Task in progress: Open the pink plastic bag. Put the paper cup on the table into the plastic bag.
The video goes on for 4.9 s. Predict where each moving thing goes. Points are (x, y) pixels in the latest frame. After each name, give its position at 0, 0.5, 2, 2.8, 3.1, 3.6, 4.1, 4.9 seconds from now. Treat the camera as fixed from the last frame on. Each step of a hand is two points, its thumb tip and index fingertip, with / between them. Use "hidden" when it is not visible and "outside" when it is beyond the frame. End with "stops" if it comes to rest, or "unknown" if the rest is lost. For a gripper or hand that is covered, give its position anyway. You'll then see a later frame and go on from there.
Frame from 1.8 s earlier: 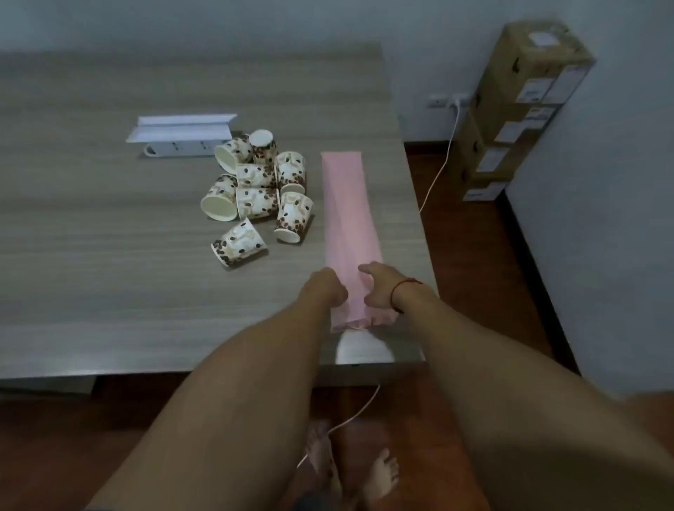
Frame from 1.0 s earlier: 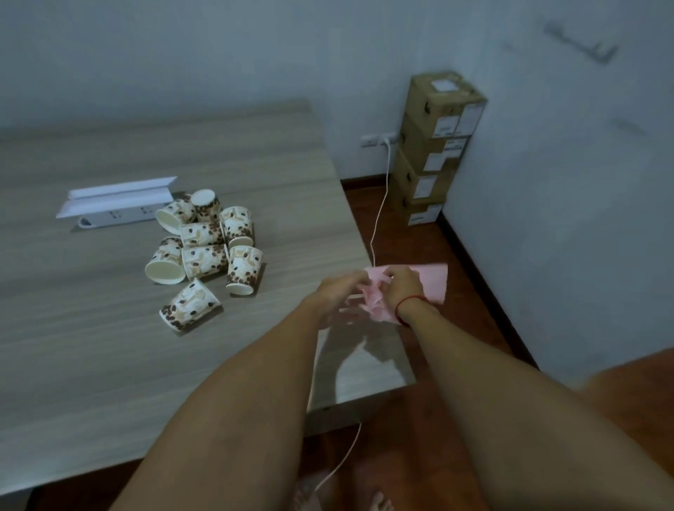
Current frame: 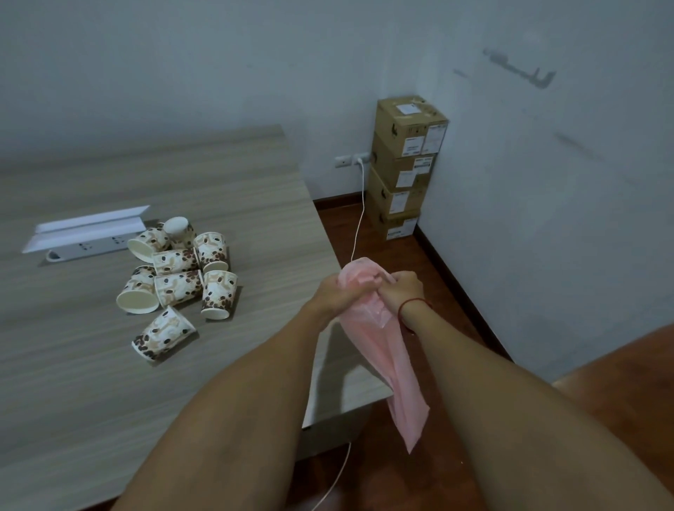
pink plastic bag: (384, 342) (371, 287) (334, 320) (342, 316) (321, 299) (293, 284) (288, 281) (268, 270)
patterned paper cup: (218, 294) (218, 294) (218, 294) (218, 294) (218, 294) (225, 289) (221, 278) hidden
left hand: (374, 277)/(364, 283) (281, 297)/(273, 286) (349, 320)/(325, 308) (317, 292)/(311, 261) (274, 266)/(272, 266) (236, 279)/(219, 270) (230, 273)/(198, 271) (211, 262)/(214, 276)
right hand: (378, 281)/(378, 290) (443, 261)/(438, 267) (359, 278)/(359, 292) (375, 281)/(374, 287) (342, 254)/(345, 259) (286, 242)/(307, 248) (300, 233)/(301, 252) (263, 226)/(261, 248)

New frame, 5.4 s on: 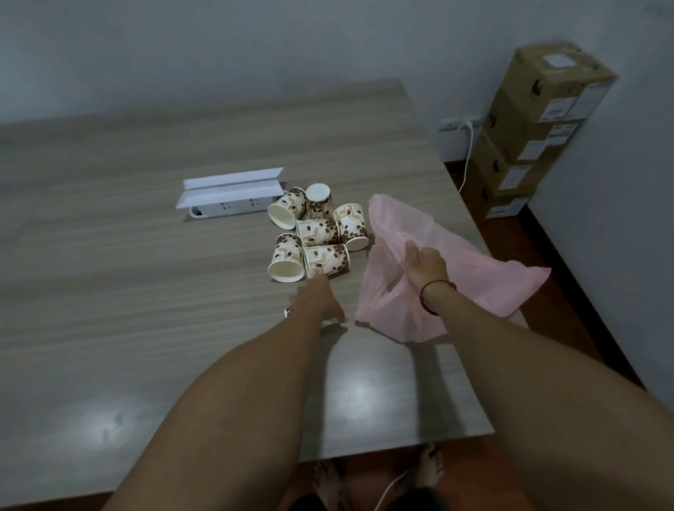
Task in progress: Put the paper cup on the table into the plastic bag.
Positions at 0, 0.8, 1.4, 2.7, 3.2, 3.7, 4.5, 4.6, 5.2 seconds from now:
pink plastic bag: (416, 276) (433, 282) (441, 268) (426, 251) (432, 246) (421, 247) (427, 238) (431, 234) (436, 244)
patterned paper cup: (294, 310) (399, 249) hidden hidden hidden hidden hidden hidden hidden
patterned paper cup: (326, 260) (326, 260) (326, 260) (396, 223) (419, 217) hidden hidden hidden hidden
patterned paper cup: (352, 225) (352, 225) (352, 225) (352, 225) (352, 225) (358, 234) (412, 185) (422, 193) (416, 217)
left hand: (348, 322)/(324, 286) (408, 226)/(378, 245) (385, 234)/(381, 243) (377, 220)/(375, 211) (389, 219)/(390, 224) (361, 208)/(354, 199) (402, 182)/(409, 178) (417, 190)/(421, 190) (417, 231)/(419, 227)
right hand: (412, 239)/(411, 257) (448, 220)/(437, 242) (459, 204)/(445, 226) (429, 184)/(421, 202) (452, 178)/(440, 200) (428, 182)/(422, 202) (456, 165)/(448, 187) (459, 164)/(449, 186) (453, 182)/(444, 202)

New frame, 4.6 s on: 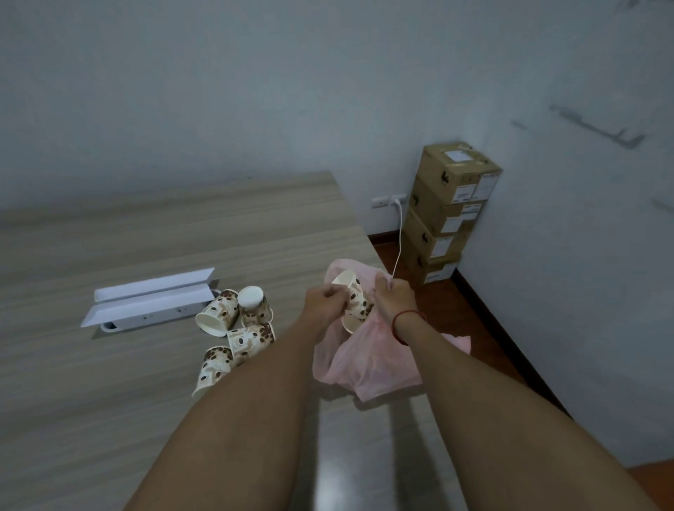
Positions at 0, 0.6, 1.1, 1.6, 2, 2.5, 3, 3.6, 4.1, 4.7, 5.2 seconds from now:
pink plastic bag: (365, 342) (372, 350) (342, 344) (325, 337) (326, 331) (347, 331) (332, 346) (331, 340) (351, 343) (347, 348) (314, 358)
patterned paper cup: (354, 296) (352, 315) hidden hidden hidden hidden hidden hidden hidden hidden hidden
patterned paper cup: (254, 305) (254, 305) (254, 305) (257, 302) (281, 292) (336, 302) hidden hidden hidden hidden hidden
patterned paper cup: (251, 340) (251, 340) (251, 340) (251, 340) (251, 340) (251, 340) (258, 338) (278, 308) (338, 321) (290, 331) (290, 331)
left hand: (347, 297)/(351, 297) (353, 334)/(356, 328) (285, 300)/(287, 294) (270, 299)/(250, 281) (273, 274)/(263, 279) (326, 304)/(325, 315) (255, 323)/(253, 331) (280, 324)/(257, 311) (330, 321)/(341, 331) (288, 324)/(299, 329) (231, 344)/(241, 364)
right hand: (383, 273)/(377, 291) (380, 287)/(375, 303) (336, 278)/(330, 296) (309, 282)/(309, 301) (323, 271)/(320, 290) (349, 265)/(344, 284) (316, 294)/(314, 314) (317, 286)/(316, 306) (352, 278)/(348, 293) (348, 283)/(344, 306) (322, 291)/(322, 307)

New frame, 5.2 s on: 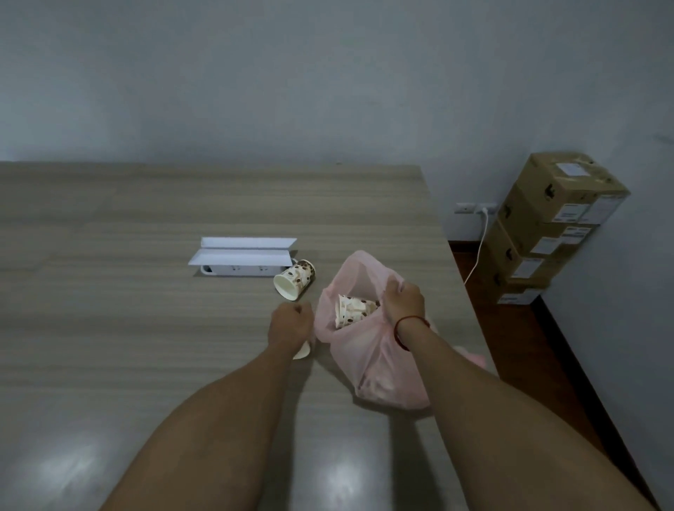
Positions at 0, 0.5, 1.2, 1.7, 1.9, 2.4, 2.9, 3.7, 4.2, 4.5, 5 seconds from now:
pink plastic bag: (374, 339) (367, 343) (371, 330) (364, 329) (360, 327) (358, 321) (380, 318) (413, 330) (415, 329) (420, 302) (434, 328)
patterned paper cup: (301, 346) (291, 330) (355, 301) (353, 305) (353, 305) (353, 305) hidden hidden hidden hidden hidden
patterned paper cup: (295, 279) (295, 279) (295, 279) (301, 272) (302, 274) (308, 278) (375, 270) hidden hidden hidden hidden
left hand: (303, 306)/(308, 326) (297, 330)/(272, 328) (367, 298)/(371, 311) (300, 272)/(294, 269) (299, 272)/(284, 264) (311, 279)/(291, 273) (371, 267)/(357, 276) (367, 304)/(354, 301) (370, 274)/(361, 279) (354, 240)/(343, 236) (391, 240)/(385, 257)
right hand: (395, 277)/(391, 294) (372, 293)/(372, 309) (389, 265)/(384, 281) (372, 264)/(367, 284) (366, 266)/(363, 285) (362, 266)/(361, 283) (402, 246)/(395, 263) (458, 259)/(445, 277) (456, 258)/(461, 269) (489, 241)/(494, 254) (493, 253)/(498, 261)

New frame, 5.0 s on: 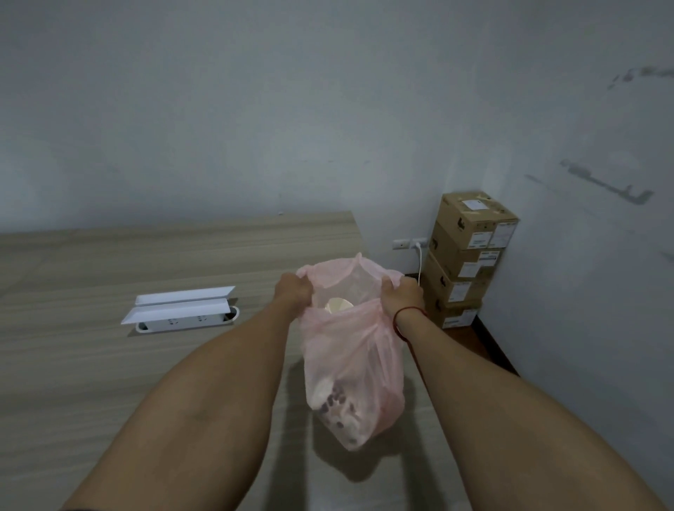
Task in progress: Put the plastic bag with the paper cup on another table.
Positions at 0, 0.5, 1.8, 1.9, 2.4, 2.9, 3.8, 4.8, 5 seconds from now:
pink plastic bag: (352, 348) (427, 316) hidden hidden hidden hidden hidden hidden hidden
left hand: (306, 274)/(306, 290) (405, 225)/(403, 245) unknown
right hand: (387, 275)/(396, 282) (494, 264)/(503, 274) unknown

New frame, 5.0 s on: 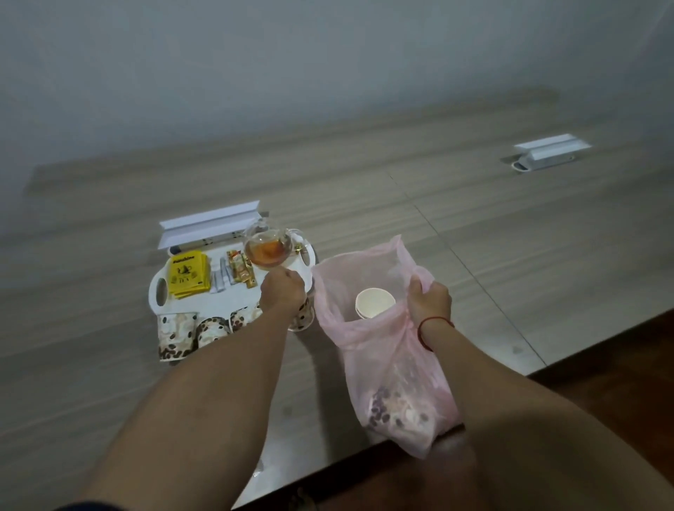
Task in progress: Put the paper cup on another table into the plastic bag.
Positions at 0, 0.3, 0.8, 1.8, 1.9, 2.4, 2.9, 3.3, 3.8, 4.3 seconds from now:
pink plastic bag: (383, 346) (382, 344) (385, 331) (355, 325) (350, 326) (348, 327) (349, 329) (363, 332) (376, 336) (365, 338)
patterned paper cup: (301, 314) (303, 313) (329, 227) (337, 288) (337, 288) (337, 288) (337, 288) hidden hidden hidden
patterned paper cup: (245, 318) (245, 318) (245, 318) (245, 318) (245, 318) (262, 311) (268, 283) (342, 271) (362, 276) (343, 293)
left hand: (290, 271)/(290, 278) (312, 303)/(302, 284) (313, 213)/(301, 216) (261, 274)/(270, 284) (244, 287)/(254, 289) (264, 321)/(266, 298) (274, 286)/(255, 272) (347, 273)/(325, 273) (352, 274)/(345, 284) (332, 300)/(330, 307)
right hand: (415, 276)/(419, 289) (406, 276)/(410, 291) (412, 247)/(417, 256) (370, 235)/(374, 248) (365, 238)/(370, 251) (352, 252)/(359, 266) (355, 251)/(363, 265) (368, 237)/(365, 256) (376, 241)/(374, 260) (359, 251)/(359, 266)

